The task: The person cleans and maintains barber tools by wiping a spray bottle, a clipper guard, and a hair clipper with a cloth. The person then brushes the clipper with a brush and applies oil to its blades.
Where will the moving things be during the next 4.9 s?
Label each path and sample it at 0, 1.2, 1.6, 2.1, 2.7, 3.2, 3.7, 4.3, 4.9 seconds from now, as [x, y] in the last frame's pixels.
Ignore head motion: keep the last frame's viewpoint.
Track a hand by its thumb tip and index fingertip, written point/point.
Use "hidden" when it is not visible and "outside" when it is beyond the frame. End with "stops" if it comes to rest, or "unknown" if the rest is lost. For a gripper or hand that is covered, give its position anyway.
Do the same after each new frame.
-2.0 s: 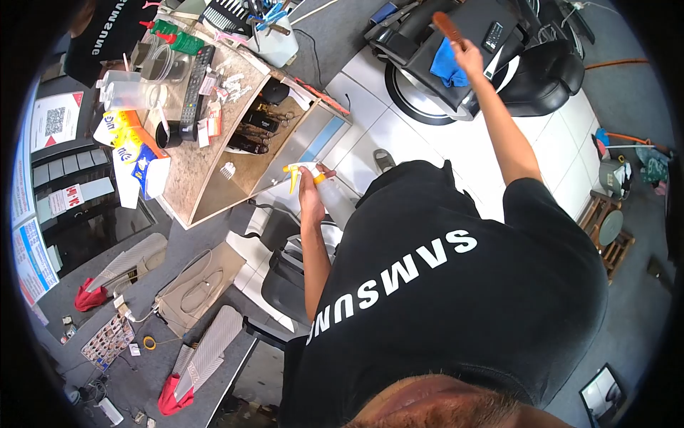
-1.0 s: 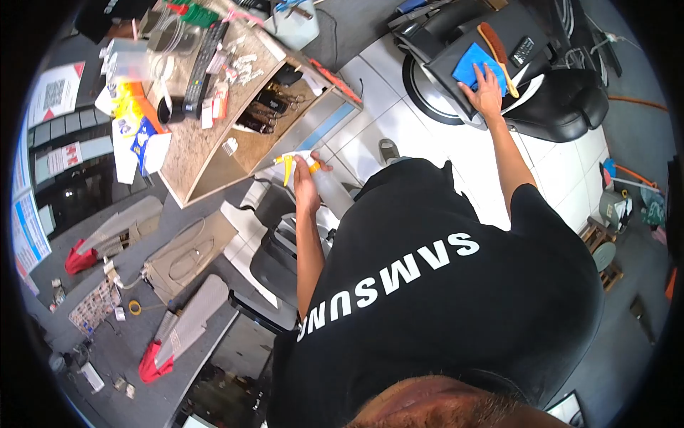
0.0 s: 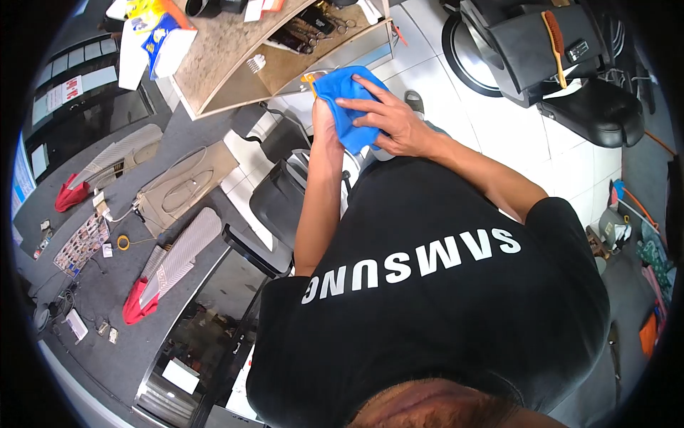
white spray bottle with yellow trigger: [312, 81] [314, 140] [310, 152] [289, 149] [327, 172] [324, 173] [299, 165] [315, 146] [273, 122]
blue cloth: [351, 105] [314, 108] [305, 106] [343, 149] [303, 139] [304, 137] [356, 117] [338, 112] [292, 156]
left hand: [317, 78]/[349, 75] [285, 111]/[295, 107] [276, 125]/[295, 126] [254, 130]/[274, 135] [271, 120]/[298, 112] [268, 128]/[296, 117] [248, 141]/[274, 140] [291, 136]/[298, 124] [274, 137]/[294, 121]
right hand: [370, 132]/[362, 124] [302, 121]/[318, 111] [302, 122]/[301, 110] [350, 155]/[347, 150] [314, 163]/[293, 153] [317, 156]/[303, 144] [351, 106]/[344, 112] [316, 122]/[326, 121] [306, 176]/[297, 168]

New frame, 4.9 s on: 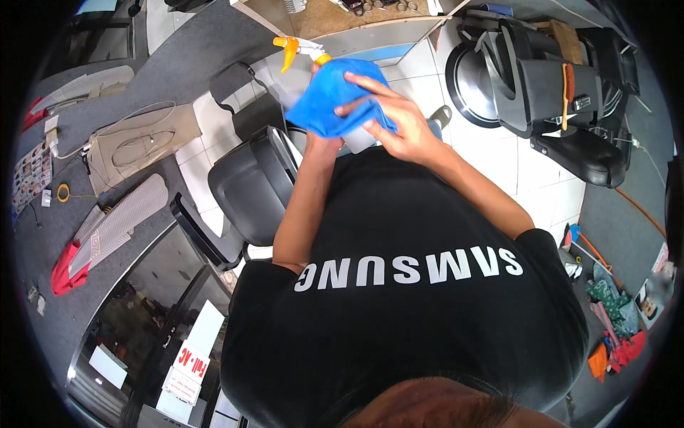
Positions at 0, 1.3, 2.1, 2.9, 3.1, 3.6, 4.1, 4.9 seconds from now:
white spray bottle with yellow trigger: [316, 57] [324, 84] [339, 94] [360, 107] [360, 106] [348, 109] [361, 117] [350, 100]
blue cloth: [335, 98] [368, 109] [411, 78] [381, 61] [385, 63] [397, 65] [375, 76] [387, 71]
left hand: [312, 73]/[339, 66] [295, 55]/[316, 54] [303, 62]/[331, 60] [319, 81]/[347, 72] [320, 80]/[352, 70] [304, 74]/[354, 74] [338, 82]/[353, 71] [369, 102]/[349, 83]
right hand: [359, 122]/[348, 109] [392, 126]/[362, 103] [418, 75]/[411, 72] [373, 61]/[366, 61] [370, 73]/[365, 61] [387, 73]/[383, 69] [369, 84]/[365, 73] [376, 84]/[375, 73]

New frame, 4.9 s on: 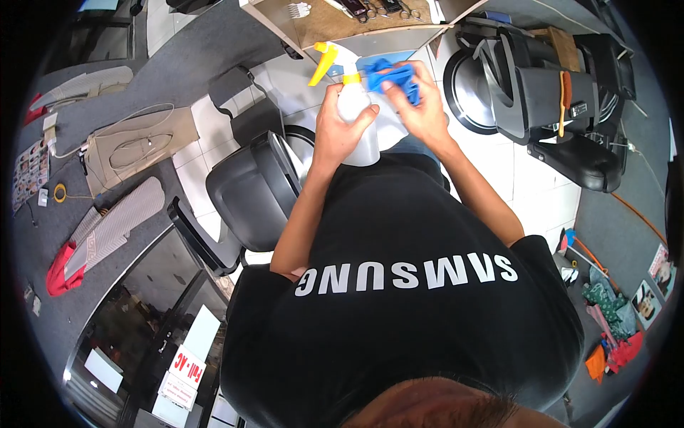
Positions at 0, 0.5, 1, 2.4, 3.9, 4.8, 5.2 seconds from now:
white spray bottle with yellow trigger: [356, 107] [354, 127] [371, 127] [294, 101] [308, 110] [321, 105] [296, 88]
blue cloth: [393, 79] [391, 86] [393, 85] [375, 120] [367, 121] [377, 71] [333, 108]
left hand: [374, 109]/[355, 90] [345, 109]/[364, 98] [342, 101]/[364, 99] [249, 92]/[274, 77] [272, 89]/[287, 82] [283, 88]/[304, 75] [271, 90]/[300, 76]
right hand: [382, 91]/[381, 80] [386, 88]/[383, 86] [374, 87]/[375, 85] [387, 92]/[369, 96] [370, 126]/[359, 110] [371, 59]/[374, 55] [350, 137]/[328, 128]

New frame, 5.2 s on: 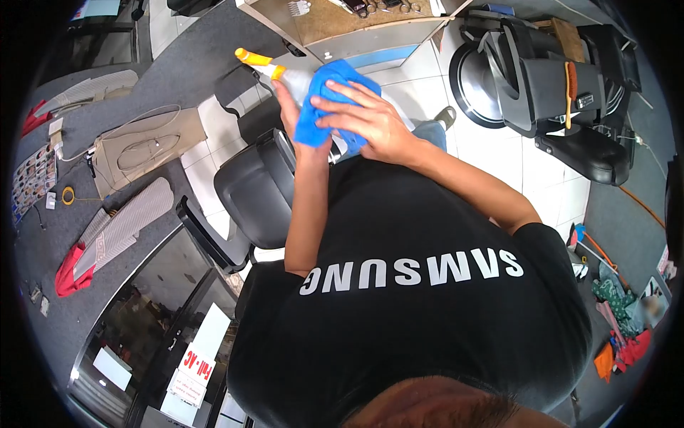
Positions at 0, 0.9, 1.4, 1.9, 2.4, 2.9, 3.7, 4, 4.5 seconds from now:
white spray bottle with yellow trigger: [297, 85] [306, 92] [335, 112] [338, 112] [365, 97] [363, 76] [464, 76] [542, 82] [563, 87]
blue cloth: [333, 103] [368, 121] [339, 76] [360, 152] [391, 77] [427, 111] [451, 114] [525, 103] [545, 104]
left hand: [272, 87]/[301, 73] [271, 90]/[274, 74] [295, 86]/[317, 69] [291, 90]/[317, 80] [391, 112]/[358, 83] [384, 87]/[358, 59] [467, 93]/[465, 47] [454, 69]/[441, 28] [448, 75]/[442, 56]
right hand: [352, 131]/[329, 122] [380, 88]/[371, 92] [339, 85]/[329, 68] [349, 90]/[335, 99] [384, 73]/[384, 89] [430, 102]/[434, 88] [452, 96]/[462, 70] [531, 86]/[545, 85] [557, 87]/[570, 98]

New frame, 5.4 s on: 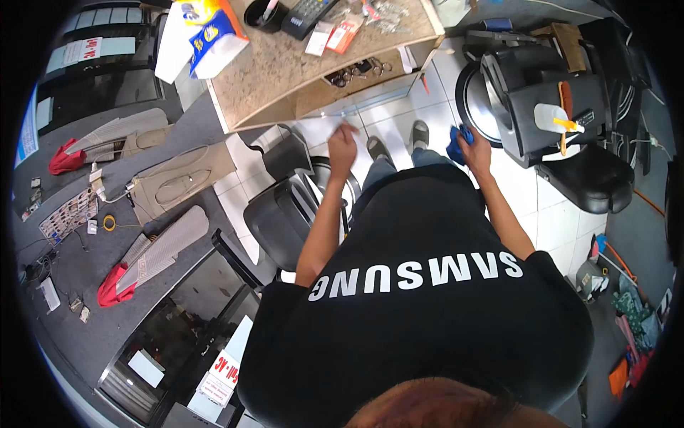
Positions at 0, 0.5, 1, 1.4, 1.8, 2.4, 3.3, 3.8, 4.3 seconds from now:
blue cloth: [458, 144] [388, 163] [382, 163] [373, 148] [344, 137] [331, 151] [339, 175] [342, 181] [333, 168]
white clipper guard: hidden hidden hidden [301, 78] [309, 135] [316, 148] [315, 157] stops
left hand: [347, 123]/[348, 130] [297, 81]/[292, 79] [299, 57]/[296, 65] [309, 76]/[300, 80] [317, 129]/[318, 122] [300, 137]/[331, 135] [298, 138]/[329, 145] [301, 140]/[327, 149] [296, 140]/[324, 150]
right hand: [458, 134]/[464, 127] [385, 151]/[395, 143] [377, 150]/[385, 146] [370, 138]/[373, 134] [342, 134]/[347, 116] [330, 161]/[329, 149] [335, 175]/[325, 166] stops

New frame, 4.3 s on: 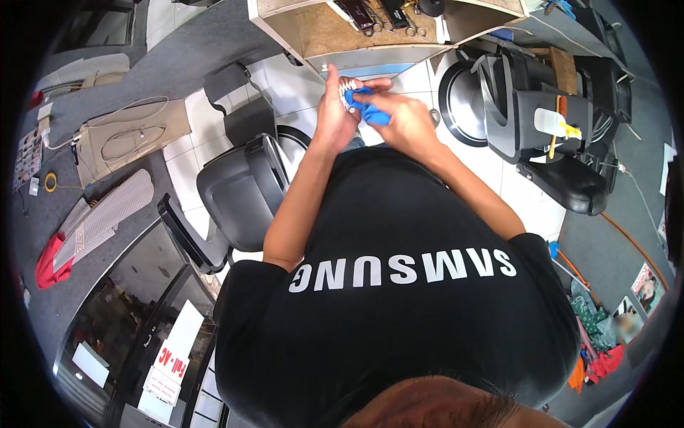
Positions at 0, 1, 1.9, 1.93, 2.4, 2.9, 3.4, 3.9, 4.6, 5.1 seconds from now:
blue cloth: [367, 108] [375, 125] [371, 96] [367, 93] [364, 88] [359, 84] [372, 88] [374, 121] [395, 124] [392, 130]
white clipper guard: [346, 90] [335, 80] [349, 76] [349, 71] [350, 93] [353, 93] [352, 92] [357, 90] [391, 91] [387, 97]
left hand: [325, 66]/[360, 85] [319, 71]/[327, 72] [337, 73]/[353, 67] [338, 73]/[354, 67] [332, 80]/[347, 75] [343, 78]/[352, 71] [350, 84]/[358, 82] [345, 67]/[359, 78] outside outside
right hand: [371, 120]/[362, 104] [380, 131]/[363, 108] [368, 112]/[354, 87] [368, 108]/[355, 82] [371, 107]/[357, 80] [370, 94]/[361, 71] [375, 91]/[367, 74] [361, 102]/[361, 98] [393, 104]/[393, 109] [388, 109]/[390, 115]

